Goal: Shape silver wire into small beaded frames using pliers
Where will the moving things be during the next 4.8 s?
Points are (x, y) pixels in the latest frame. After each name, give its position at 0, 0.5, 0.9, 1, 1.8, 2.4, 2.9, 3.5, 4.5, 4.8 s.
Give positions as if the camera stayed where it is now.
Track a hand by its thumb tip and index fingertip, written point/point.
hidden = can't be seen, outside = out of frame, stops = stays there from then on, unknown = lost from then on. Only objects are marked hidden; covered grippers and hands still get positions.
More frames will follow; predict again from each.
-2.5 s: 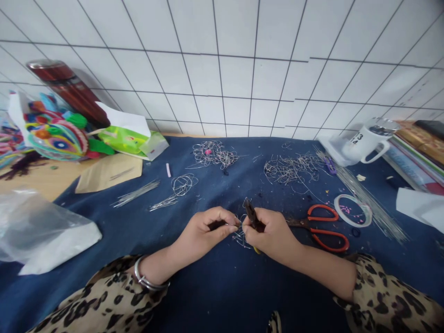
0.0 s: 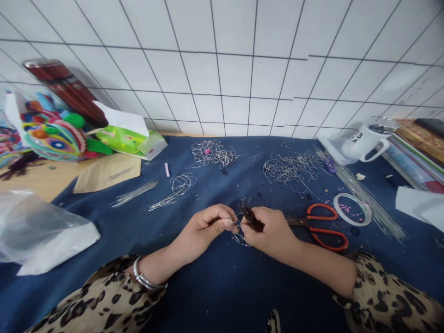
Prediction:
left hand: (232, 220)/(235, 229) (233, 223)/(236, 231) (233, 222)/(233, 231) (233, 223)/(234, 231) (229, 219)/(230, 224) (229, 220)/(230, 227) (231, 222)/(231, 230) (230, 222)/(232, 229) (230, 218)/(228, 227) (229, 219)/(226, 228)

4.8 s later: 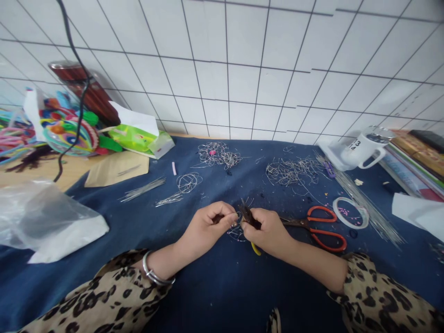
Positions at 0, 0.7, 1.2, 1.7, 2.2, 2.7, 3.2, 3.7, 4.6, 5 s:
yellow-handled pliers: (249, 218) (249, 220) (270, 220) (274, 226) (276, 232) (249, 220) (251, 216) (249, 217) (251, 218) (252, 220)
beaded silver wire frame: (237, 228) (236, 228) (232, 220) (228, 214) (226, 210) (223, 210) (224, 210) (224, 212) stops
left hand: (236, 215)/(233, 223) (236, 215)/(233, 222) (229, 208)/(227, 216) (224, 202)/(223, 209) (221, 200)/(221, 206) (220, 197)/(220, 203) (223, 198)/(223, 205) (224, 199)/(225, 206) (226, 201)/(225, 211) (226, 203)/(224, 213)
right hand: (245, 224)/(252, 230) (244, 225)/(249, 232) (262, 219)/(253, 214) (274, 224)/(266, 219) (283, 226)/(262, 225) (249, 235)/(245, 209) (250, 227)/(247, 206) (251, 227)/(246, 208) (253, 228)/(247, 215) (253, 231)/(248, 219)

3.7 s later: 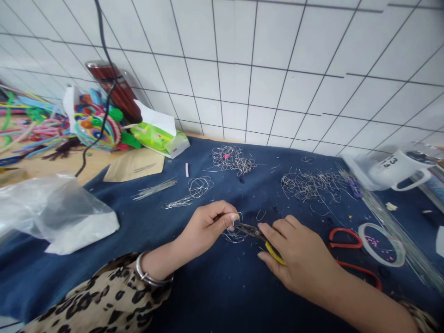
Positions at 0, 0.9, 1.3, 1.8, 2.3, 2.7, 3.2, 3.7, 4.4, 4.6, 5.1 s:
yellow-handled pliers: (262, 240) (265, 241) (265, 243) (264, 241) (265, 242) (267, 244) (270, 237) stops
left hand: (236, 215)/(236, 222) (239, 219)/(236, 229) (239, 222)/(235, 232) (237, 221)/(237, 229) (239, 225)/(241, 230) (238, 225)/(241, 231) (239, 223)/(244, 210) (241, 227)/(243, 227) stops
right hand: (263, 252)/(259, 228) (266, 254)/(260, 235) (266, 257)/(260, 241) (267, 256)/(261, 237) (271, 254)/(264, 238) (269, 257)/(261, 240) (272, 248)/(265, 238) (271, 248)/(263, 234) (270, 247)/(262, 233) (270, 247)/(262, 231) (272, 244)/(264, 228)

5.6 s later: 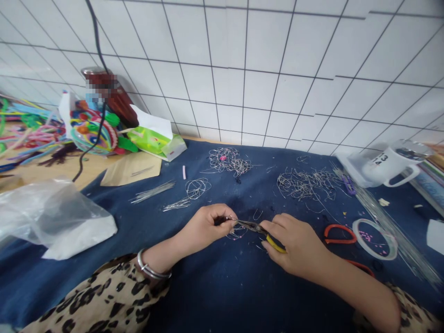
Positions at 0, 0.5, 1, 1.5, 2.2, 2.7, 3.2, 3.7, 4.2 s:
yellow-handled pliers: (264, 233) (264, 233) (265, 233) (264, 232) (272, 215) (284, 230) (283, 233) (269, 239) (262, 225)
beaded silver wire frame: (235, 228) (237, 228) (237, 229) (239, 227) (239, 225) (234, 221) (226, 212) (223, 209) (225, 206)
left hand: (234, 223)/(235, 225) (234, 223)/(235, 227) (237, 223)/(236, 226) (236, 222)/(238, 225) (236, 219)/(237, 219) (229, 212)/(229, 212) (222, 200)/(223, 200) stops
right hand: (267, 242)/(261, 228) (268, 242)/(261, 229) (267, 244)/(261, 239) (266, 245)/(255, 238) (271, 229)/(268, 212) (287, 238)/(283, 233) (284, 240)/(284, 230) (268, 241)/(274, 238) (272, 224)/(265, 222)

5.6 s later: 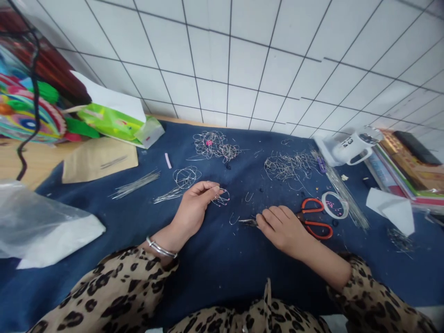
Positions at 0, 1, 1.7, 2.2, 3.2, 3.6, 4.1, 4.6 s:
yellow-handled pliers: (257, 223) (257, 216) (261, 218) (261, 204) (256, 205) stops
beaded silver wire frame: (221, 197) (222, 195) (221, 197) (224, 199) (233, 198) (233, 200) (235, 204) (235, 204)
small U-shaped silver wire piece: (234, 221) (234, 221) (241, 211) (245, 195) (238, 193) stops
left hand: (220, 188)/(219, 186) (220, 188)/(219, 185) (220, 189)/(219, 187) (223, 190)/(222, 189) (229, 197)/(225, 195) (229, 197)/(225, 195) (233, 200)/(229, 195) (233, 200)/(229, 199)
right hand: (267, 226)/(258, 219) (261, 221)/(259, 213) (260, 222)/(259, 217) (261, 210)/(257, 209) (252, 210)/(248, 209) stops

